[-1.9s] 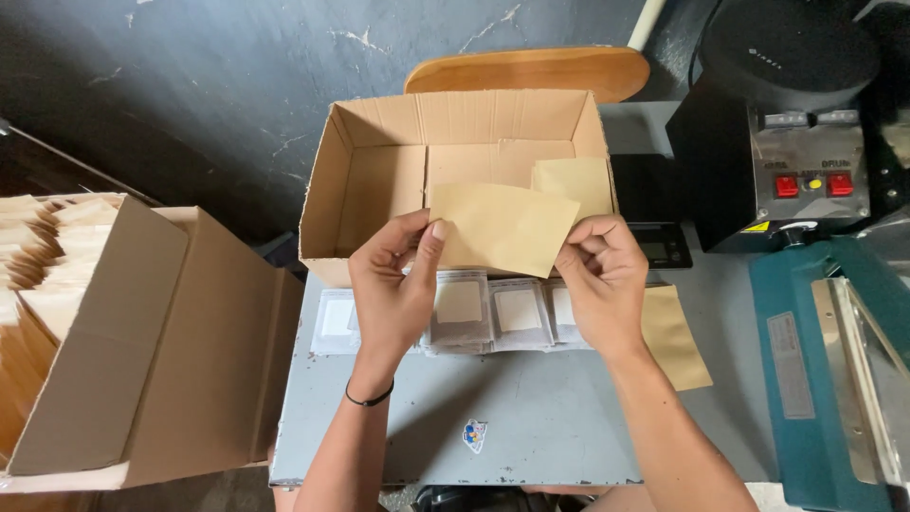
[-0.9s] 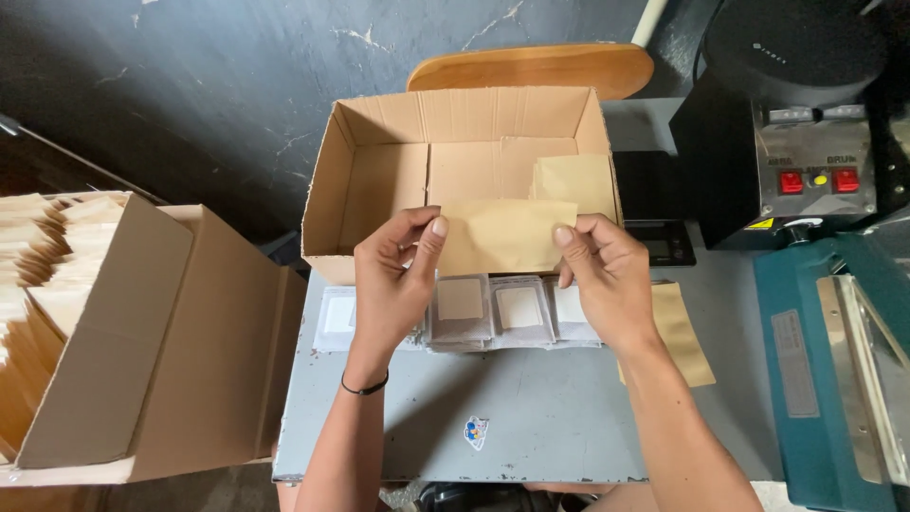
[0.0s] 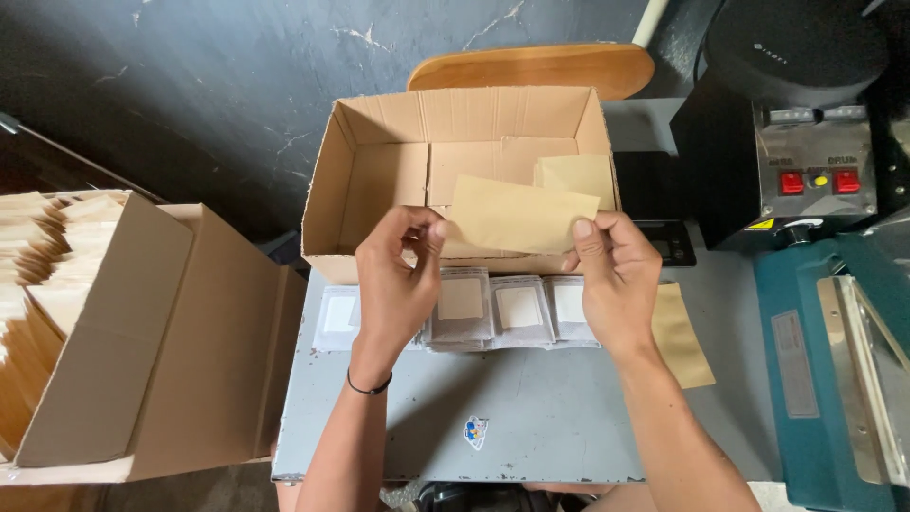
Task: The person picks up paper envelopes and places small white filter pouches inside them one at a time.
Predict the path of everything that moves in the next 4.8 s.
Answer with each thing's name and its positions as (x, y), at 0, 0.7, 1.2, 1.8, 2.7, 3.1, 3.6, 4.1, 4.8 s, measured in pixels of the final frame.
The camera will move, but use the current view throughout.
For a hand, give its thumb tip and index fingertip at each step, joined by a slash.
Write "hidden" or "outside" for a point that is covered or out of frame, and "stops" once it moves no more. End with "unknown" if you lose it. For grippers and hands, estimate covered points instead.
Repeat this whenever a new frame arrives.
tan paper envelope: (520, 216) (437, 249) (429, 239) (431, 234) (418, 228) (422, 227) (427, 228) (425, 229) (376, 218)
white filter pouch: (522, 310) (522, 310) (522, 310) (522, 310) (522, 310) (522, 310) (519, 305) (520, 303) (509, 234)
left hand: (439, 223)/(442, 229) (383, 208)/(404, 177) (389, 214)/(465, 193) (420, 218)/(478, 203) (408, 211)/(444, 198) (413, 212)/(448, 197) (421, 214)/(452, 199) (417, 211)/(452, 200) (357, 201)/(394, 178)
right hand: (585, 220)/(573, 231) (442, 320)/(480, 314) (469, 310)/(471, 298) (512, 290)/(476, 280) (550, 286)/(560, 285) (494, 326)/(547, 295) (497, 330)/(548, 290) (506, 316)/(542, 302) (510, 237)/(510, 231)

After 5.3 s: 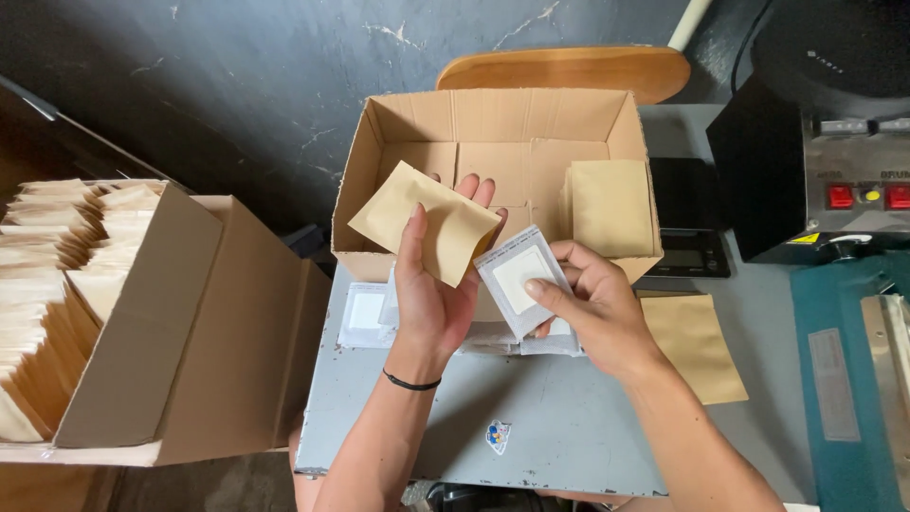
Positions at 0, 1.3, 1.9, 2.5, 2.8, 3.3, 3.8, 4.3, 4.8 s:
tan paper envelope: (425, 222) (443, 226) (454, 227) (469, 229) (472, 232) (483, 233) (565, 213) (458, 243) (464, 244)
white filter pouch: (523, 282) (516, 299) (518, 301) (524, 303) (526, 301) (532, 302) (646, 269) (501, 306) (506, 305)
left hand: (421, 211)/(443, 181) (443, 216)/(491, 189) (457, 219)/(511, 194) (480, 223)/(538, 196) (490, 229)/(528, 182) (510, 241)/(531, 186) (491, 241)/(472, 182) (441, 215)/(449, 183) (443, 215)/(441, 177)
right hand: (527, 286)/(524, 268) (516, 300)/(508, 281) (518, 302)/(514, 276) (526, 299)/(543, 266) (526, 296)/(549, 265) (531, 297)/(559, 261) (597, 254)/(617, 238) (531, 295)/(508, 289) (529, 293)/(513, 294)

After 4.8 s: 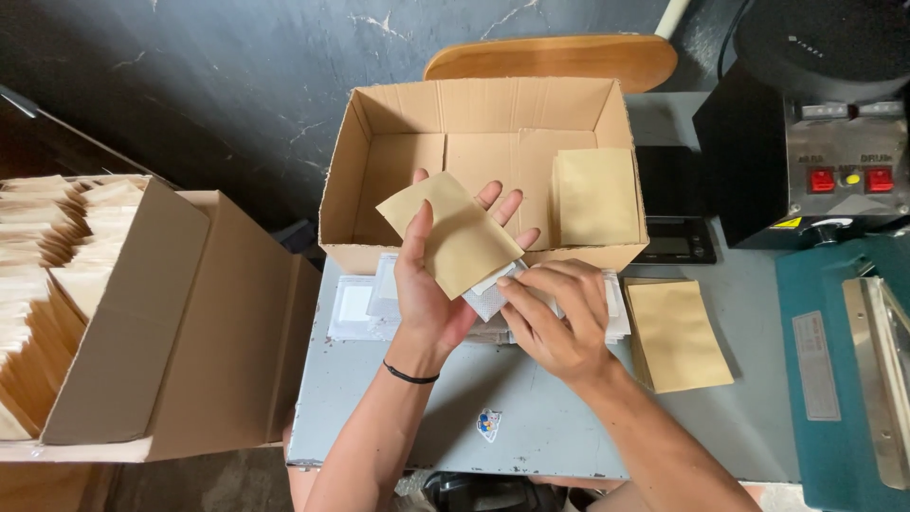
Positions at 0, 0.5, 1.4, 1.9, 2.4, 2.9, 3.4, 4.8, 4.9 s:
tan paper envelope: (449, 232) (451, 233) (456, 235) (459, 235) (458, 235) (464, 237) (499, 232) (555, 179) (569, 186)
left hand: (426, 203)/(425, 165) (427, 205)/(422, 170) (431, 204)/(436, 172) (435, 205)/(439, 172) (431, 202)/(462, 172) (437, 203)/(495, 178) (514, 220)/(518, 216) (531, 250)/(519, 253) (503, 234)/(475, 230)
right hand: (513, 280)/(497, 280) (519, 277)/(496, 278) (507, 282)/(493, 276) (523, 277)/(496, 277) (529, 275)/(502, 272) (534, 277)/(513, 281) (524, 275)/(531, 295) (593, 222)/(590, 230) (613, 227)/(624, 236)

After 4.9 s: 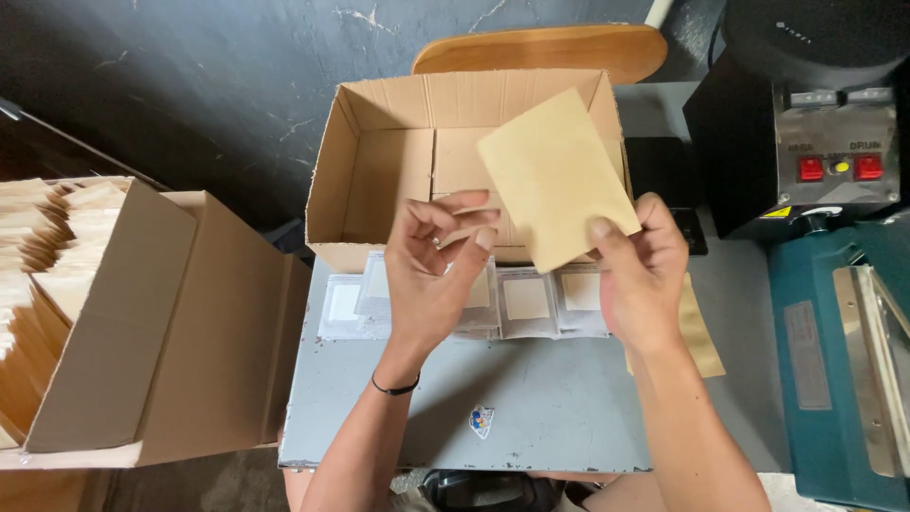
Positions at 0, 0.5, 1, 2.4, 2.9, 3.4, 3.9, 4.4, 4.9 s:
tan paper envelope: (557, 181) (553, 258) (515, 226) (503, 216) (503, 216) (515, 208) stops
left hand: (488, 231)/(460, 228) (536, 258)/(528, 251) (496, 242)/(487, 239) (471, 234)/(475, 232) (466, 226)/(469, 228) (506, 222)/(505, 207) (621, 394)/(630, 384) (650, 405)/(671, 373) (648, 408)/(672, 374)
right hand: (602, 221)/(613, 230) (573, 228)/(584, 200) (546, 245)/(553, 232) (634, 195)/(641, 194) (634, 195)/(642, 198) (593, 212)/(588, 230) (702, 331)/(695, 322) (676, 344)/(723, 327) (676, 345)/(723, 338)

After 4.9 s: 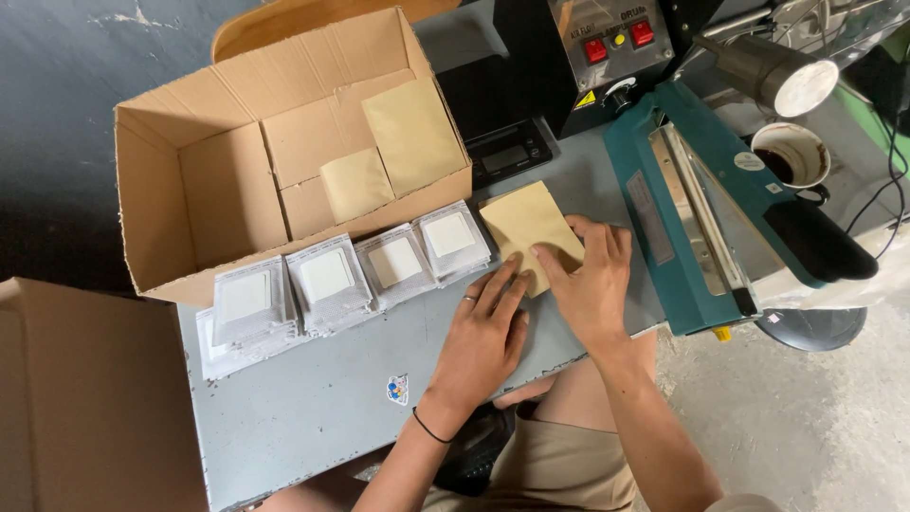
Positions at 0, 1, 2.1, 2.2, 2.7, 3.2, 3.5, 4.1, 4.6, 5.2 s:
tan paper envelope: (532, 233) (229, 161) (223, 177) (220, 176) (271, 183) (266, 179) (271, 195) (258, 187) (257, 195) (253, 185)
left hand: (523, 314)/(531, 276) (298, 198)/(299, 197) (316, 214)/(320, 214) (317, 214)/(323, 218) (255, 208)/(236, 193) (231, 206)/(239, 205) (210, 208)/(227, 213) (213, 208)/(228, 211) (204, 214)/(217, 215) (167, 209)/(176, 202)
right hand: (534, 249)/(566, 228) (308, 182)/(288, 167) (340, 234)/(331, 196) (339, 237)/(329, 198) (386, 177)/(386, 164) (380, 168)/(381, 158) (379, 179)/(385, 180) (364, 177)/(375, 179) (368, 184)/(375, 191) (365, 189)/(374, 195)

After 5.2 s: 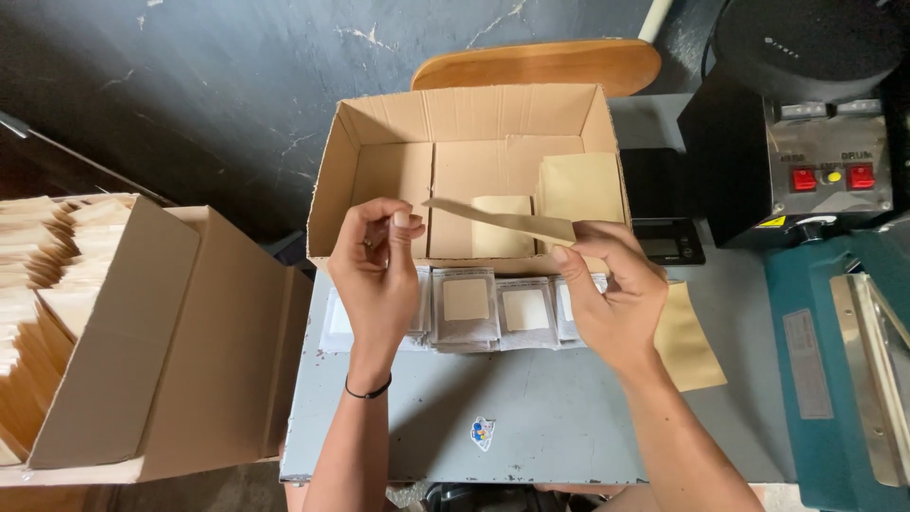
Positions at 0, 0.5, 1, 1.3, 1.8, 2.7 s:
tan paper envelope: (505, 223) (429, 250) (444, 256) (446, 249) (429, 245) (398, 235)
left hand: (399, 211)/(407, 208) (374, 214)/(382, 177) (352, 227)/(408, 185) (391, 217)/(449, 186) (406, 219)/(445, 195) (371, 210)/(405, 186)
right hand: (561, 248)/(567, 256) (483, 288)/(480, 293) (488, 306)/(499, 319) (489, 301)/(497, 312) (495, 302)/(470, 296) (453, 316)/(499, 285)

